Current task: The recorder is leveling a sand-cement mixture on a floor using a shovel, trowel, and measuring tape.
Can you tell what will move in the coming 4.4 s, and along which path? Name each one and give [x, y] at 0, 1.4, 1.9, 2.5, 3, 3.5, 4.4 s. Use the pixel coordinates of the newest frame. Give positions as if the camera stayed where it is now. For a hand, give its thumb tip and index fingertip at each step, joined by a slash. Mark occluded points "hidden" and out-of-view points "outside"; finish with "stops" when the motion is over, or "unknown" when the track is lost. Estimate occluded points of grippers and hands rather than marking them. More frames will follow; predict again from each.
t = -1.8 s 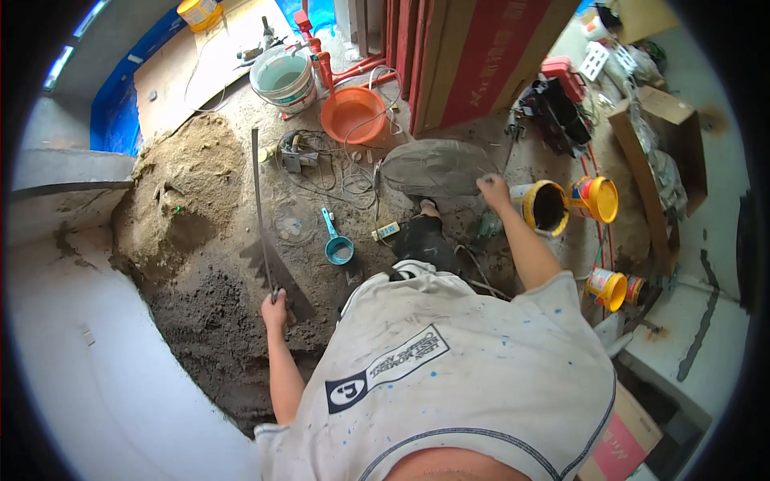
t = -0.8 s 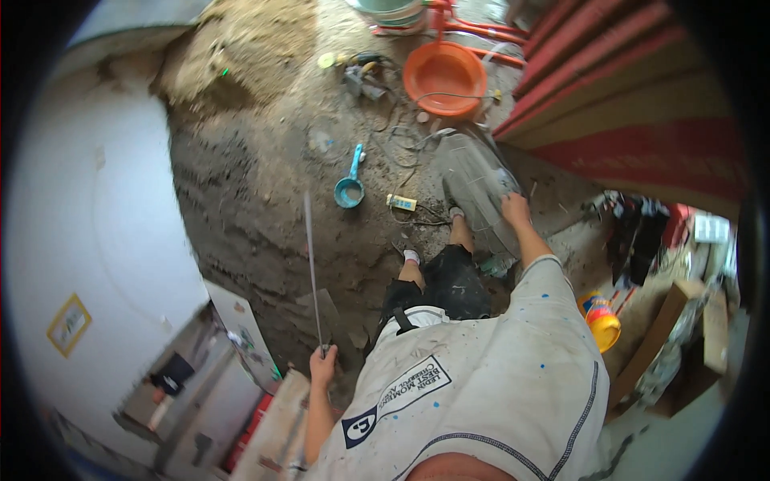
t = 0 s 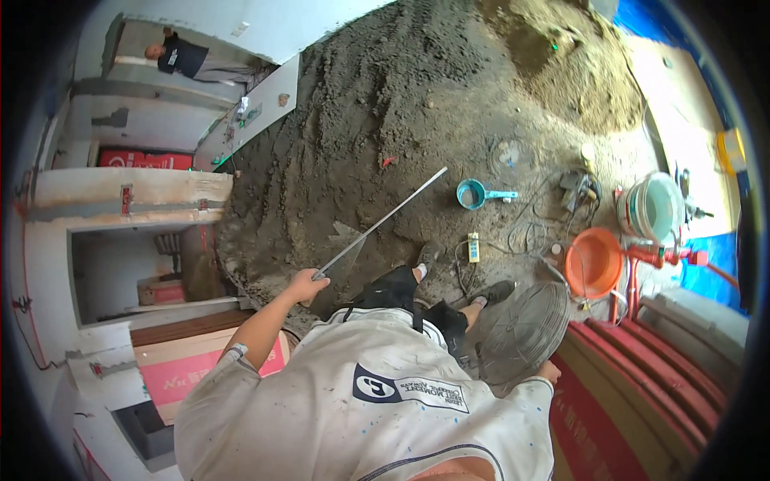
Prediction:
notched steel trowel: [339, 259] [276, 55] [306, 42] [311, 63] [318, 65] [309, 70] [309, 36]
measuring tape strip: [380, 222] [242, 97] [241, 105] [260, 104] stops
dirty orange-brown rag: [284, 100] [284, 100] [284, 100] [273, 100] [269, 95] stops
left hand: [330, 282]/[320, 286] [241, 124]/[245, 132] [247, 115]/[248, 117] [280, 93]/[275, 92] [277, 89]/[273, 88] stops
right hand: [551, 364]/[553, 366] [275, 52]/[277, 56] [303, 45]/[307, 47] [307, 70]/[311, 69] [317, 67]/[318, 70] [303, 77]/[306, 75] [307, 39]/[312, 37]

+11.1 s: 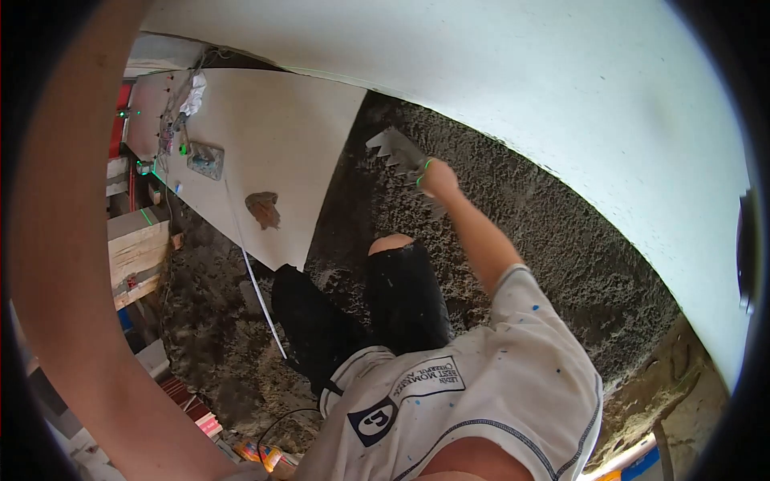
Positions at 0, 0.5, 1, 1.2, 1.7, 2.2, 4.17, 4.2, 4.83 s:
notched steel trowel: [407, 159] [379, 174] [537, 288] [485, 249] [390, 194] [418, 196] [397, 159] [392, 157] [414, 126]
right hand: [427, 177]/[431, 173] [415, 177]/[414, 174] [527, 289]/[528, 292] [484, 262]/[486, 269] [397, 200]/[403, 206] [398, 220]/[404, 228] [398, 165]/[403, 174] [392, 161]/[398, 170] [427, 151]/[430, 142]

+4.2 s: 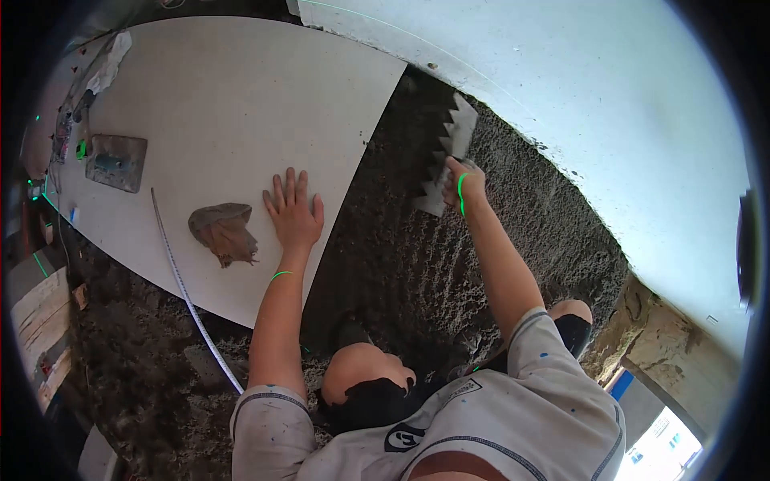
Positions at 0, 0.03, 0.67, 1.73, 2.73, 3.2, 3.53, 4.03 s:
notched steel trowel: [448, 154] [443, 151] [461, 118] [429, 144] [470, 168] [458, 138] [456, 101] [461, 117]
right hand: [448, 162]/[457, 173] [442, 157]/[451, 168] [476, 149]/[480, 138] [449, 152]/[457, 152] [450, 203]/[456, 207] [472, 182]/[480, 171] [481, 132]/[488, 122] [484, 125]/[487, 115]

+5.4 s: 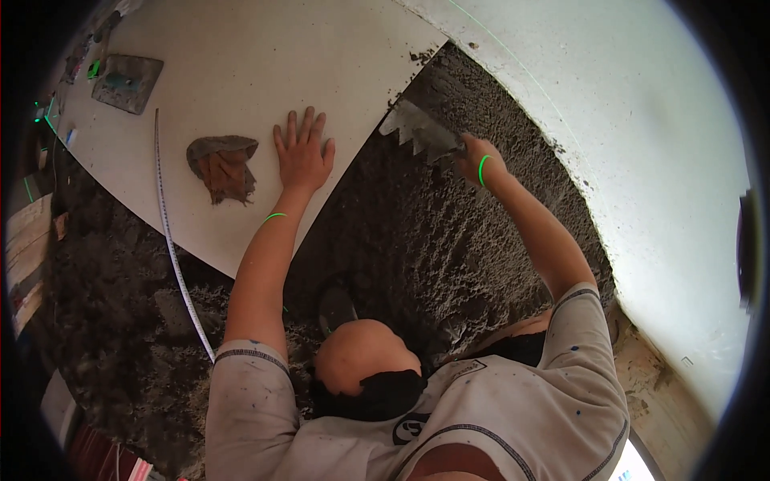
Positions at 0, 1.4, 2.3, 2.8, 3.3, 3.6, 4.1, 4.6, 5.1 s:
notched steel trowel: [431, 136] [390, 273] [470, 238] [537, 291] [499, 297] [497, 280] [462, 242] [509, 147] [467, 117]
left hand: [330, 141]/[321, 114] [291, 226]/[282, 200] unknown
right hand: [458, 157]/[461, 146] [386, 318]/[395, 306] [455, 261]/[464, 263] [544, 322]/[547, 311] [500, 318]/[506, 310] [502, 309]/[510, 304] [465, 273]/[476, 260] [510, 163]/[514, 169] [464, 117]/[468, 131]

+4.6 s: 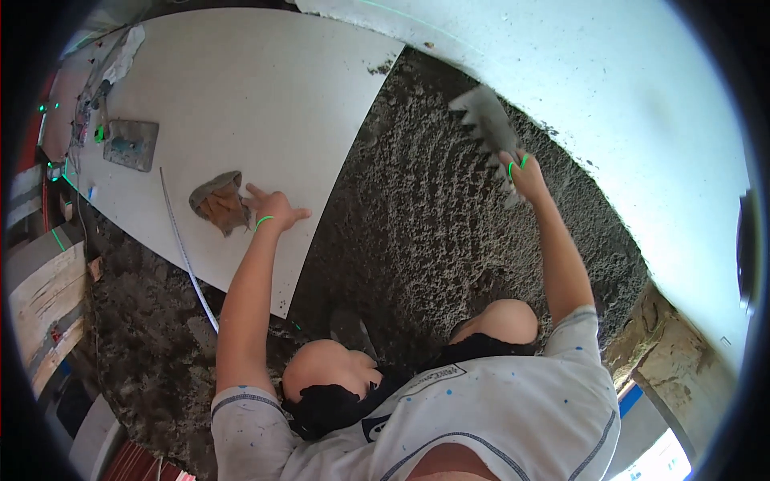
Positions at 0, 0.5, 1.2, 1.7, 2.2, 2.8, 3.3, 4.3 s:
notched steel trowel: [494, 139] [438, 119] [468, 84] [527, 131] [443, 82] [388, 237] [488, 106] [421, 107]
right hand: [497, 156]/[505, 161] [434, 120]/[443, 133] [485, 109]/[488, 97] [534, 149]/[537, 134] [469, 98]/[470, 87] [419, 252]/[422, 239] [479, 150]/[490, 145] [410, 102]/[404, 114]

